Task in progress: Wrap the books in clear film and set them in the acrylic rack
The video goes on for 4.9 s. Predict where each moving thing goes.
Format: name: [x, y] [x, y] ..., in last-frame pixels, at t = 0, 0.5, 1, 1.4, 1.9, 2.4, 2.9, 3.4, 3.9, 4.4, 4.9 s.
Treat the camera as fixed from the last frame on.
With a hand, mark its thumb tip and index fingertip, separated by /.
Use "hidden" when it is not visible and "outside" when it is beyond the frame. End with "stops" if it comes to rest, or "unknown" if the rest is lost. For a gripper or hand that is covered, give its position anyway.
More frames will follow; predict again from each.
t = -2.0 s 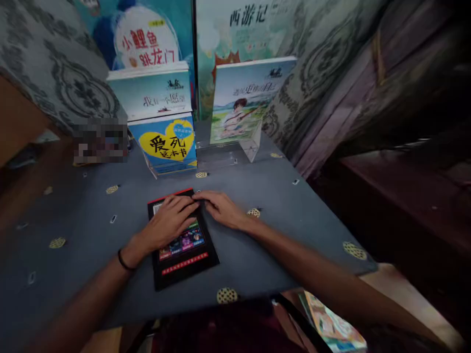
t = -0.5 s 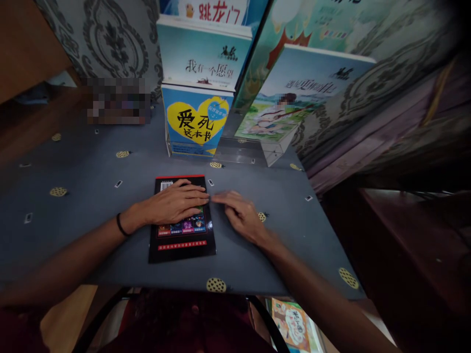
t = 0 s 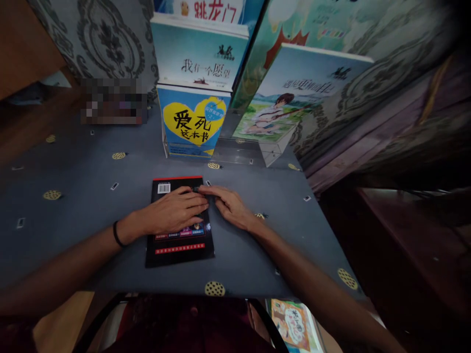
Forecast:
left hand: [203, 220]/[211, 211] [202, 224]/[210, 215] [205, 233]/[212, 220] [202, 236]/[213, 224] [201, 238]/[212, 226] [202, 243]/[211, 232] [205, 247]/[213, 236] [204, 259]/[213, 244] [206, 270]/[217, 256] [199, 263]/[217, 259] [201, 255]/[218, 253]
right hand: [217, 201]/[197, 190] [218, 201]/[197, 193] [214, 200]/[195, 200] [215, 200]/[198, 201] [217, 203]/[200, 209] [217, 205]/[202, 211] stops

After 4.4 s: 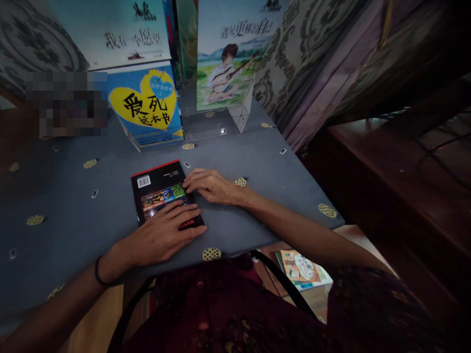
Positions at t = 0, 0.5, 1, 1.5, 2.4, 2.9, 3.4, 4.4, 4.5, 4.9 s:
red and black folk culture book: [166, 204] [165, 202] [162, 191] [162, 192] [161, 201] [162, 199] [164, 199] stops
left hand: [190, 236]/[206, 229] [191, 230]/[207, 223] [202, 200]/[207, 188] [195, 205]/[205, 191] [197, 198]/[204, 186] [195, 202]/[207, 194] [200, 214]/[209, 197] [200, 235]/[208, 216] [200, 236]/[208, 217] [199, 240]/[209, 224]
right hand: [195, 185]/[185, 197] [196, 186]/[183, 195] [200, 174]/[182, 175] [198, 170]/[182, 169] [202, 159]/[190, 159] [201, 164]/[190, 164] [202, 165]/[191, 166] [200, 167]/[190, 170] stops

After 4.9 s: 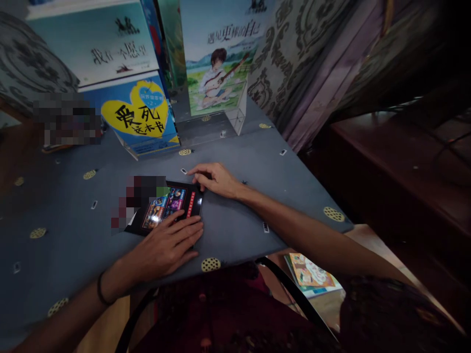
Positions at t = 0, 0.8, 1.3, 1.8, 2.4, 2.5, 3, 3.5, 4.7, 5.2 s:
red and black folk culture book: [161, 209] [154, 221] [159, 214] [156, 217] [154, 206] [156, 204] [150, 185] [161, 183] [240, 1] outside
left hand: [196, 251]/[207, 234] [159, 229]/[170, 220] [135, 210]/[135, 195] [155, 250]/[158, 211] [137, 224]/[150, 216] [131, 213]/[140, 220] [105, 167]/[119, 192] [118, 155]/[137, 159] [180, 44]/[184, 43] [176, 35]/[183, 28]
right hand: [195, 176]/[186, 178] [183, 199]/[178, 198] [182, 206]/[176, 200] [183, 207]/[178, 201] [185, 192]/[183, 202] [184, 197]/[183, 200] [183, 195]/[177, 190] [186, 187]/[187, 191] [271, 22]/[252, 14] [258, 12]/[245, 10]

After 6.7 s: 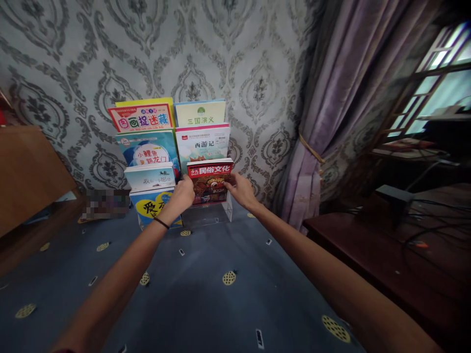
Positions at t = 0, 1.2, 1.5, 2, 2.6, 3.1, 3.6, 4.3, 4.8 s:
orange and black lion book: [107, 204] [107, 204] [107, 204] [107, 204] [107, 204] [107, 204] [104, 205] [104, 207] [100, 211]
left hand: [189, 188]/[189, 181] [190, 190]/[190, 181] [190, 189]/[189, 181] [192, 193]/[190, 182] [193, 201]/[189, 183] [118, 220]/[123, 221] [123, 210]/[114, 208] [120, 211]/[115, 206] [113, 212]/[110, 211]
right hand: [224, 183]/[224, 178] [225, 183]/[222, 178] [225, 182]/[221, 178] [226, 184]/[223, 180] [226, 190]/[229, 185] [186, 258]/[191, 268] [162, 272]/[169, 285] stops

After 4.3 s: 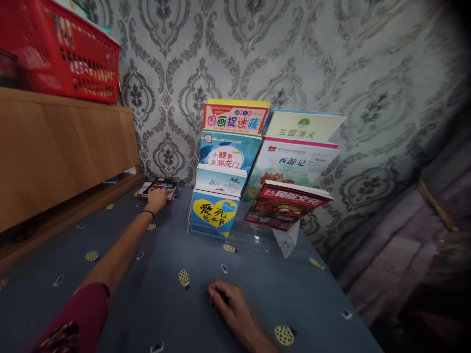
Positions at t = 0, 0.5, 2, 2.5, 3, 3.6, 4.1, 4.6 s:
orange and black lion book: [158, 189] [155, 192] [147, 217] [164, 270] [189, 289] [202, 299] stops
left hand: [168, 197]/[165, 192] [165, 198]/[162, 196] [146, 219]/[143, 211] [158, 272]/[157, 261] [185, 295]/[191, 283] [204, 277]/[209, 265] [202, 275]/[208, 266] [201, 274]/[204, 268]
right hand: [207, 287]/[210, 304] [207, 287]/[209, 303] [207, 289]/[208, 304] [200, 315]/[200, 280] [192, 322]/[189, 309] [241, 347]/[222, 315] [208, 288]/[203, 265] [209, 286]/[209, 262]

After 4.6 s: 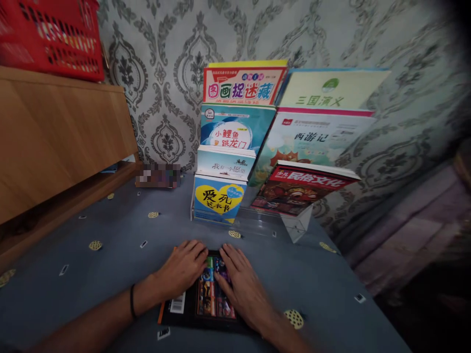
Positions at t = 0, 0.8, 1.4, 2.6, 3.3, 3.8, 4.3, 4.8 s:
orange and black lion book: [207, 288] [209, 268] [210, 276] [206, 282] [231, 262] [226, 270] [239, 285] [231, 288]
left hand: [207, 261]/[210, 255] [188, 250]/[192, 251] [195, 258]/[198, 253] [211, 299]/[223, 296] [198, 265]/[211, 264] [204, 234]/[208, 234] [213, 252]/[209, 246] [209, 260]/[208, 238]
right hand: [216, 273]/[215, 249] [224, 271]/[220, 249] [227, 272]/[225, 248] [228, 275]/[221, 262] [250, 276]/[239, 264] [257, 270]/[241, 267] [256, 262]/[245, 256] [241, 264]/[240, 251]

